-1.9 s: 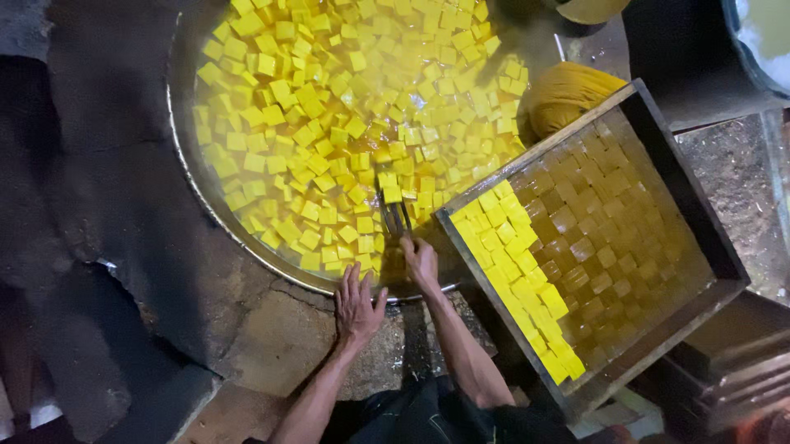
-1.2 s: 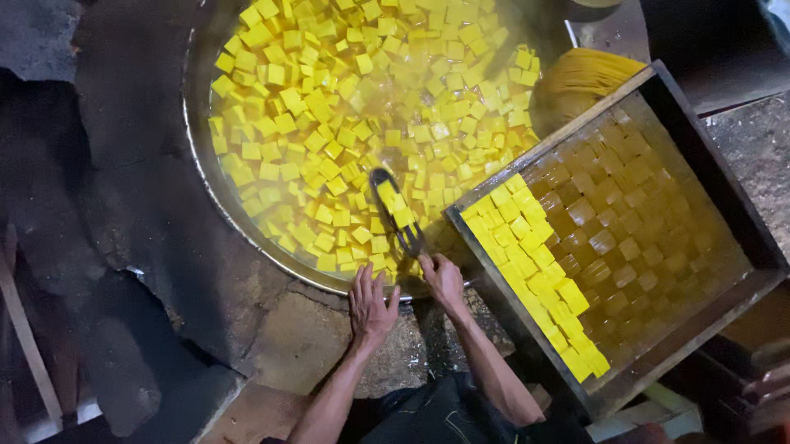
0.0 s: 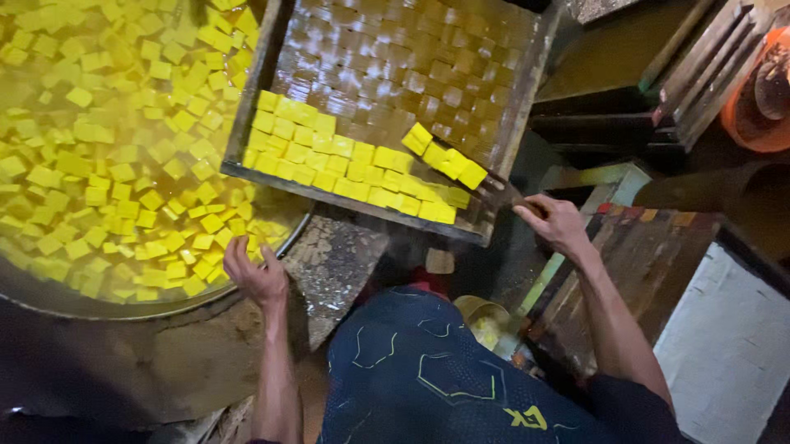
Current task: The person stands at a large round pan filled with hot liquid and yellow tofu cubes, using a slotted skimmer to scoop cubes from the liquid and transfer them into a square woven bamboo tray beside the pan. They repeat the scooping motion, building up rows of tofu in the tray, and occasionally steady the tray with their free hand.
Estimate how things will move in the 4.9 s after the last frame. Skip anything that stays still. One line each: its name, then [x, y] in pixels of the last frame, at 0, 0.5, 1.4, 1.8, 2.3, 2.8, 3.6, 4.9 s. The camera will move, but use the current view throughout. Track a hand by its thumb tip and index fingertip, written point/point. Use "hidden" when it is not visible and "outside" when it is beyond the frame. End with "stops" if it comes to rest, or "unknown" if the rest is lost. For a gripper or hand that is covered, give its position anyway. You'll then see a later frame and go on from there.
slotted metal skimmer: [475, 179] [490, 171] [521, 163] [247, 172] [192, 194] [202, 169] [176, 178] [242, 139]
scoop of yellow tofu cubes: [444, 157] [456, 177] hidden hidden hidden hidden hidden hidden
scoop of yellow tofu cubes: hidden hidden hidden hidden hidden [162, 135] [141, 163] [204, 118]
left hand: [265, 247]/[244, 238] [402, 178]/[393, 159] [425, 169]/[433, 145] [243, 232]/[206, 226] [246, 249]/[213, 241] [253, 251]/[226, 245] [252, 253]/[230, 248] [237, 264]/[216, 256]
right hand: [518, 210]/[526, 201] [531, 207]/[543, 201] [540, 231]/[537, 228] [314, 207]/[315, 206] [198, 205]/[218, 221] [229, 196]/[239, 192] [189, 189]/[211, 187] [311, 174]/[311, 168]

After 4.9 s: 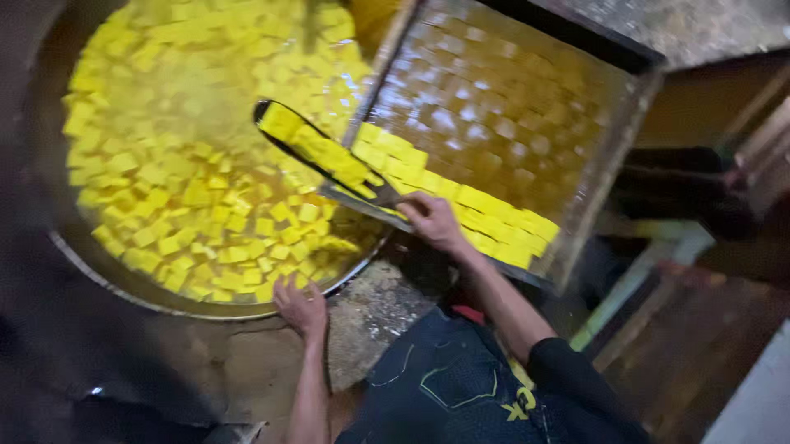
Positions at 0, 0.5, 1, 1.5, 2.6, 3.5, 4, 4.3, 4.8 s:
slotted metal skimmer: [343, 168] [483, 180] [514, 176] [483, 169] [291, 190] [274, 177] [316, 215] [263, 201] [481, 198]
scoop of yellow tofu cubes: [315, 146] [454, 162] [458, 166] hidden hidden hidden hidden hidden hidden
scoop of yellow tofu cubes: hidden hidden hidden hidden hidden [242, 140] [301, 207] [236, 187] [461, 177]
left hand: [311, 280]/[293, 270] [355, 219]/[341, 207] [444, 156]/[447, 134] [347, 238]/[333, 221] [322, 264]/[302, 257] [322, 266]/[306, 262] [320, 265]/[305, 261] [315, 265]/[299, 260] [318, 277]/[305, 270]
right hand: [402, 207]/[400, 201] [524, 206]/[534, 199] [549, 217]/[559, 206] [534, 206]/[542, 196] [306, 204]/[322, 212] [301, 208]/[309, 210] [341, 230]/[356, 229] [297, 219]/[305, 218] [532, 244]/[531, 237]

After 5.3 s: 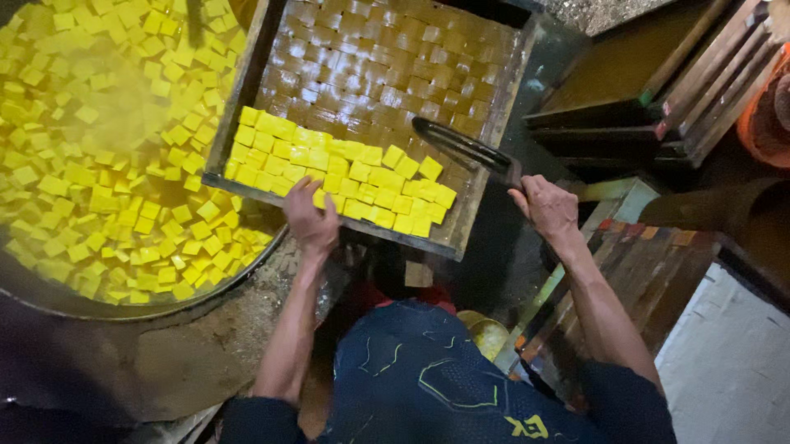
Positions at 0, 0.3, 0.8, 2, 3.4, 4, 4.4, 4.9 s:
slotted metal skimmer: [473, 150] [473, 170] [283, 152] [421, 182] [233, 186] [219, 183] [213, 199] [209, 200]
left hand: [328, 196]/[317, 182] [395, 155]/[402, 124] [255, 225]/[229, 207] [233, 266]/[216, 259] [218, 241]/[187, 237] [244, 261]/[215, 258] [249, 264]/[223, 259] [248, 267]/[227, 262]
right hand: [509, 193]/[525, 190] [517, 209]/[529, 200] [344, 203]/[343, 210] [452, 250]/[458, 242] [290, 209]/[299, 213] [223, 194]/[248, 184] [228, 206]/[248, 203] [234, 211]/[257, 214]

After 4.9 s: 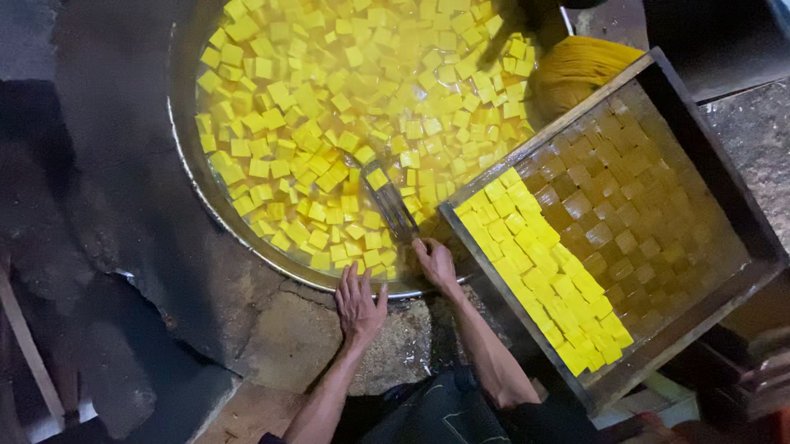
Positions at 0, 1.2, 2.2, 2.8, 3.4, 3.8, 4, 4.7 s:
slotted metal skimmer: [391, 207] [406, 212] [523, 222] [569, 226] [559, 192] [401, 218] [403, 197] [385, 207]
scoop of yellow tofu cubes: [377, 179] [400, 198] [511, 197] [533, 190] [533, 190] [533, 190] [533, 190] hidden
left hand: [384, 288]/[366, 268] [379, 289]/[364, 271] [372, 278]/[359, 261] [501, 194]/[509, 168] [446, 228]/[451, 199] [384, 268]/[366, 245] [388, 273]/[369, 252] [385, 277]/[370, 258]
right hand: [412, 237]/[419, 245] [419, 243]/[426, 251] [544, 281]/[544, 276] [574, 283]/[582, 281] [554, 271]/[556, 264] [421, 249]/[427, 255] [416, 223]/[423, 226] [406, 238]/[408, 253]

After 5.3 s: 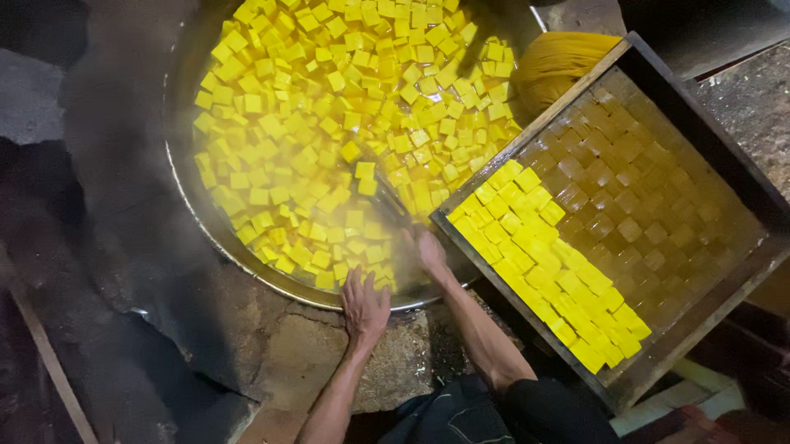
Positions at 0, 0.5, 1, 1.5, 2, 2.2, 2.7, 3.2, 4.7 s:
slotted metal skimmer: [390, 200] [372, 197] [400, 234] [404, 211] [384, 181] [405, 176] [603, 257] [643, 276] [494, 213]
scoop of yellow tofu cubes: [365, 176] [349, 167] [386, 220] [388, 193] [373, 152] [387, 144] [585, 238] [570, 247] hidden
left hand: [387, 289]/[371, 273] [385, 288]/[369, 271] [382, 286]/[362, 267] [379, 286]/[362, 268] [373, 285]/[358, 269] [366, 290]/[351, 274] [438, 271]/[432, 252] [537, 233]/[552, 209] [419, 247]/[403, 233]
right hand: [398, 227]/[410, 226] [387, 225]/[389, 226] [419, 266]/[426, 266] [407, 240]/[419, 245] [390, 218]/[398, 217] [429, 239]/[437, 231] [636, 303]/[644, 298] [650, 334]/[665, 334] [502, 289]/[495, 300]

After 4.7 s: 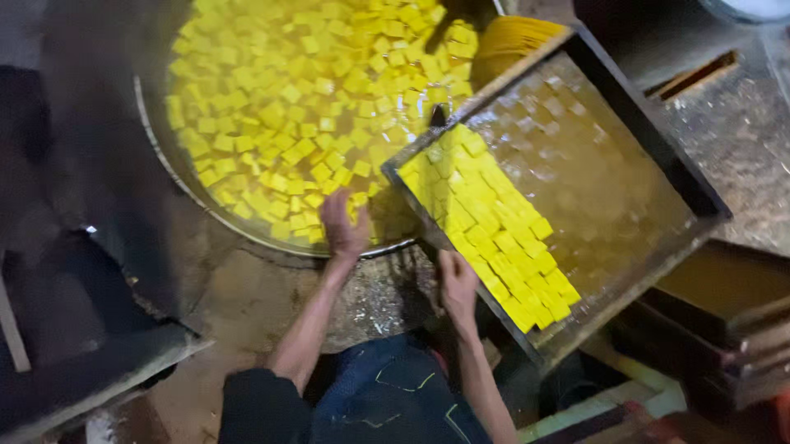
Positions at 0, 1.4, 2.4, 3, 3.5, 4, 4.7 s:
slotted metal skimmer: [442, 183] [349, 195] [354, 183] [328, 127] [528, 269] [575, 293] [563, 254]
scoop of yellow tofu cubes: hidden [340, 172] [347, 149] [318, 82] [514, 233] [537, 263] hidden
left hand: [366, 203]/[351, 187] [341, 256]/[327, 240] [336, 258]/[322, 244] [328, 250]/[314, 236] [342, 238]/[335, 222] [483, 249]/[485, 231] [440, 245]/[440, 222]
right hand: [443, 254]/[437, 266] [368, 233]/[372, 237] [357, 204]/[368, 208] [341, 175]/[346, 173] [547, 326]/[554, 321] [591, 348]/[604, 351] [569, 327]/[576, 319]

